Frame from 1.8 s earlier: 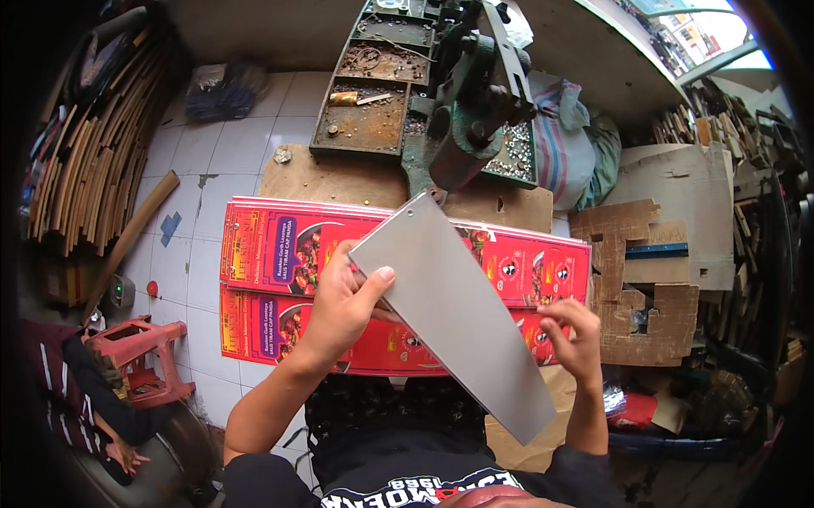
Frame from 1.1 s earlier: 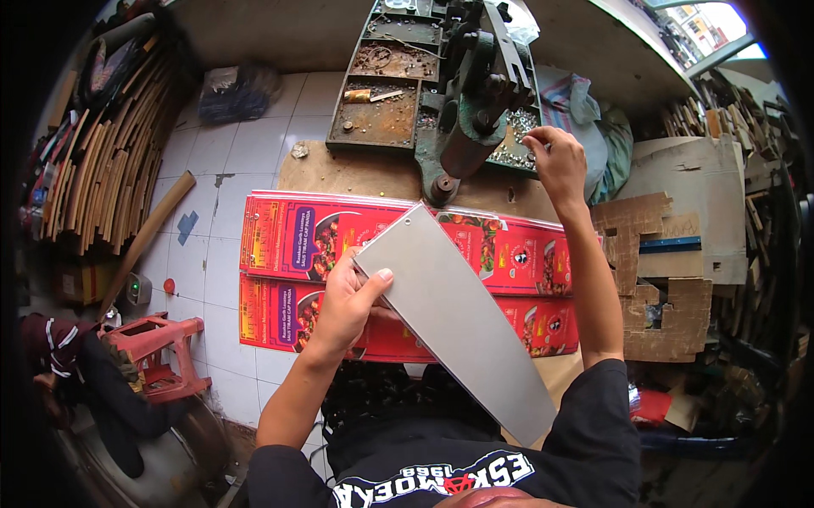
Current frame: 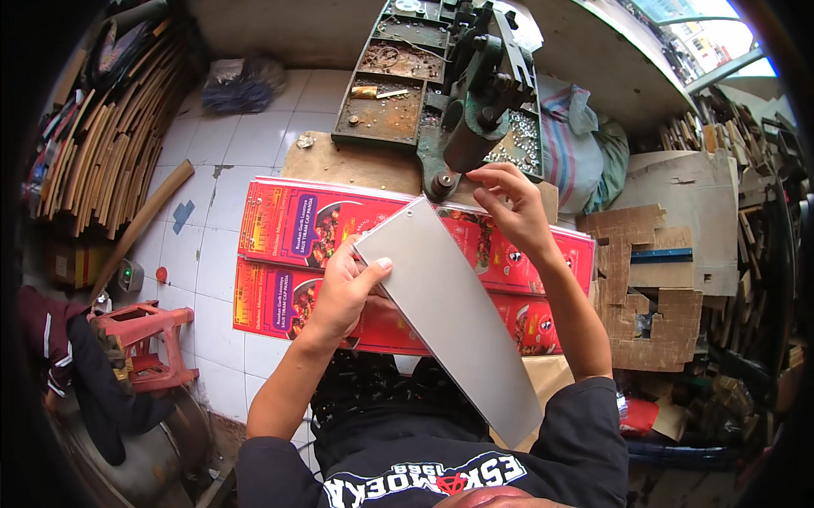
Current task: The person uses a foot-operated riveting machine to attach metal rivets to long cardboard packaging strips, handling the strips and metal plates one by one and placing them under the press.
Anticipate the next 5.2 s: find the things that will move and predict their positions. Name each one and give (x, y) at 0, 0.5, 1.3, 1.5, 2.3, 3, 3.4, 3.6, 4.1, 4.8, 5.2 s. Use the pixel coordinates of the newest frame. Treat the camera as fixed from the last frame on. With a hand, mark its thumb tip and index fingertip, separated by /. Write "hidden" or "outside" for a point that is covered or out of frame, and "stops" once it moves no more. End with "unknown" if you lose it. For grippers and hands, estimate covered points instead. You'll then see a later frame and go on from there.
red printed cardboard strip with grey back: (455, 320) (499, 293) (499, 285) (500, 286) (503, 294) (458, 294) (491, 303) (482, 298) (408, 246) (418, 238) (418, 238)
left hand: (386, 260)/(382, 239) (448, 210)/(449, 199) (448, 207)/(453, 199) (449, 208)/(452, 203) (448, 204)/(452, 203) (319, 250)/(338, 220) (314, 306)/(317, 264) (308, 305)/(310, 262) (296, 291)/(281, 261) (334, 279)/(317, 251) (335, 280)/(318, 252)
right hand: (477, 193)/(470, 177) (511, 261)/(519, 221) (514, 257)/(524, 219) (514, 258)/(523, 219) (515, 255)/(523, 215) (532, 429)/(511, 358) (548, 330)/(557, 292) (540, 326)/(547, 288) (436, 295)/(425, 238) (511, 148)/(512, 147) (484, 150)/(484, 149)

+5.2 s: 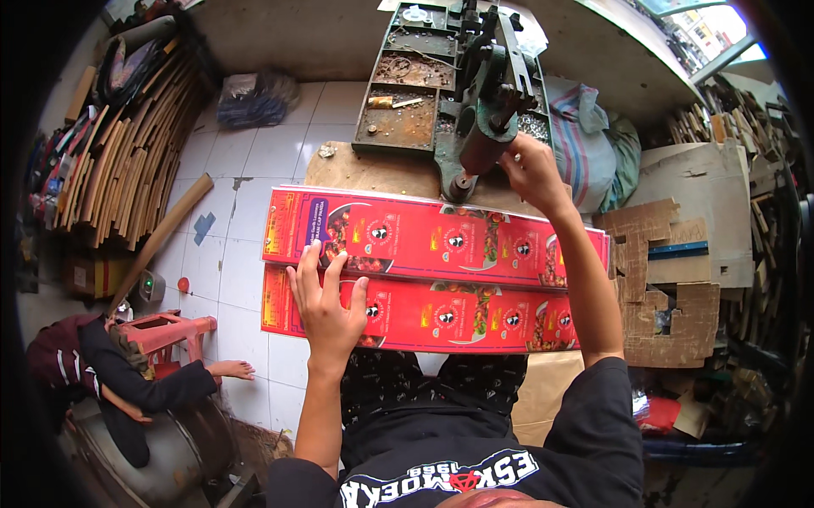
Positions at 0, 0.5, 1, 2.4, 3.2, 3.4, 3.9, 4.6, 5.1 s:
red printed cardboard strip with grey back: (429, 314) (429, 314) (432, 314) (497, 333) (496, 289) (499, 291) (500, 292) (499, 295) (470, 308)
left hand: (358, 282)/(342, 255) (312, 282)/(303, 264) (264, 300)/(255, 286) (443, 267)/(427, 219) (441, 217)/(433, 207) (443, 216)/(436, 207) (444, 217)/(437, 207) (442, 216)/(434, 208) (387, 251)/(381, 238)
right hand: (495, 152)/(495, 150) (505, 196)/(504, 181) (582, 314)/(599, 304) (546, 373)/(550, 335) (548, 328)/(555, 292) (548, 328)/(555, 295) (548, 331)/(556, 298) (548, 335)/(556, 303) (543, 156)/(542, 151)

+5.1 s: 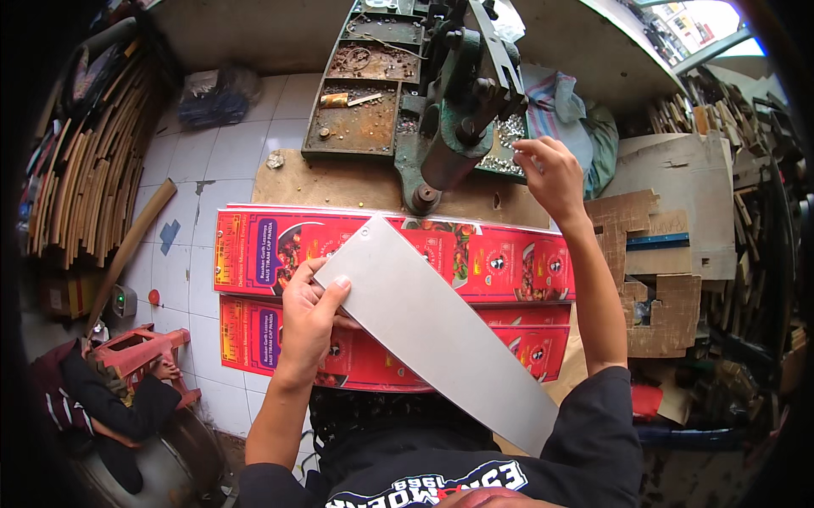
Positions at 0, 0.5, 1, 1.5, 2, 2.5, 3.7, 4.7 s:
red printed cardboard strip with grey back: (439, 333) (428, 334) (433, 328) (485, 297) (483, 288) (482, 291) (481, 387) (426, 310)
left hand: (344, 277)/(338, 258) (345, 282)/(337, 263) (360, 275)/(356, 256) (425, 219)/(414, 203) (429, 216)/(418, 202) (425, 220)/(411, 197) (396, 327)/(392, 257) (199, 321)/(169, 305)
right hand: (519, 156)/(517, 150) (466, 180)/(468, 173) (481, 257)/(468, 226) (511, 284)/(519, 240) (512, 283)/(523, 240) (513, 285)/(522, 243) (540, 381)/(526, 361) (506, 311)/(490, 288)

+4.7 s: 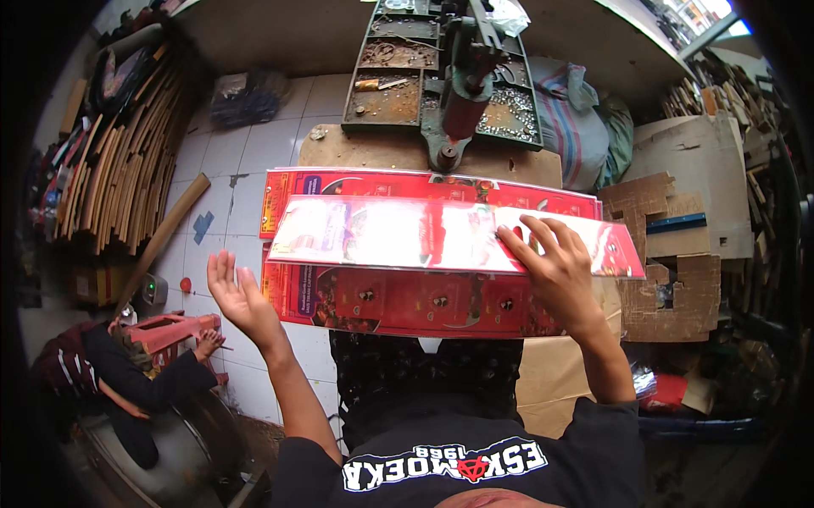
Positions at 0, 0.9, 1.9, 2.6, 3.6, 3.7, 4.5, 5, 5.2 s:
red printed cardboard strip with grey back: (452, 237) (436, 208) stops
red printed cardboard strip with grey back: (426, 301) (426, 301) (426, 301) (424, 298) (409, 312) (428, 317) (497, 263) stops
left hand: (242, 268)/(214, 255) (296, 282)/(258, 269) (312, 280)/(270, 255) (271, 276)/(250, 260) (273, 270)/(250, 237) (298, 264)/(275, 228) (428, 193)/(417, 181) (433, 198)/(422, 181) (434, 197)/(423, 183)
right hand: (525, 254)/(509, 229) (490, 122)/(491, 122) (586, 256)/(609, 235) (588, 269)/(612, 261) (639, 330)/(626, 299) (618, 330)/(609, 296) (558, 299)/(555, 270) stops

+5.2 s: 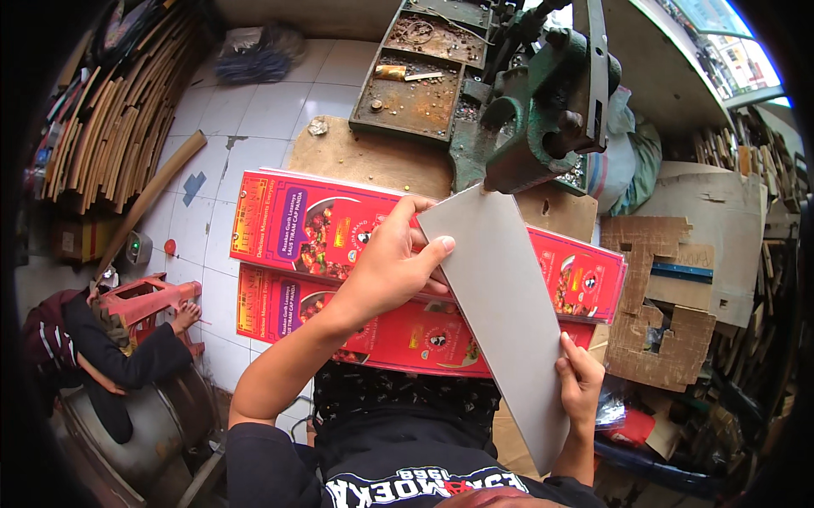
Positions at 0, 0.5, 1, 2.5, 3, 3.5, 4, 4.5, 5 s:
red printed cardboard strip with grey back: (504, 324) (508, 325) (474, 336) (471, 346) (524, 319) (526, 309) (526, 313) (527, 314) (521, 318)
left hand: (451, 241)/(440, 214) (453, 240)/(442, 216) (398, 278)/(388, 247) (396, 306)/(386, 271) (480, 233)/(465, 215) (476, 224)/(464, 194) (474, 229)/(465, 189) (475, 228)/(465, 183) (465, 237)/(455, 191)
right hand: (560, 359)/(565, 333) (560, 360)/(565, 335) (572, 295)/(572, 284) (517, 221)/(513, 199) (544, 305)/(561, 256) (545, 287)/(562, 240) (544, 289)/(561, 241) (544, 287)/(560, 241) (543, 304)/(546, 258)

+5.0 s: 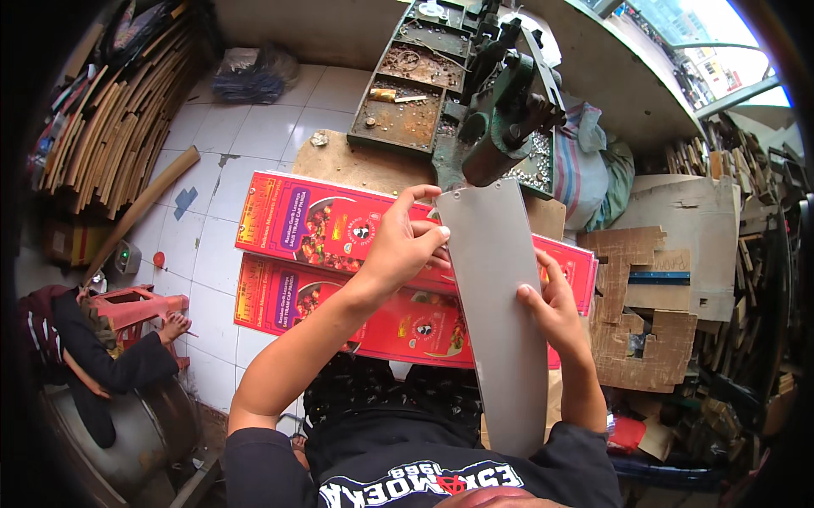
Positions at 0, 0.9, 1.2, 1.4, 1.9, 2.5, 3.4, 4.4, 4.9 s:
red printed cardboard strip with grey back: (500, 311) (510, 279) (496, 275) (462, 264) (421, 235) stops
red printed cardboard strip with grey back: (407, 325) (407, 325) (407, 325) (407, 325) (407, 325) (407, 325) (407, 325) (412, 323) (429, 351)
left hand: (446, 233)/(437, 196) (304, 305)/(323, 261) (304, 298)/(313, 262) (284, 288)/(275, 253) (263, 294)/(249, 269) (304, 277)/(286, 250) unknown
right hand: (519, 291)/(520, 254) (549, 369)/(574, 324) (533, 359)/(559, 310) (506, 346)/(511, 292) (453, 302)/(452, 258) (508, 162)/(508, 152) (466, 187)/(465, 177) (555, 336)/(572, 329) (608, 361)/(609, 355)

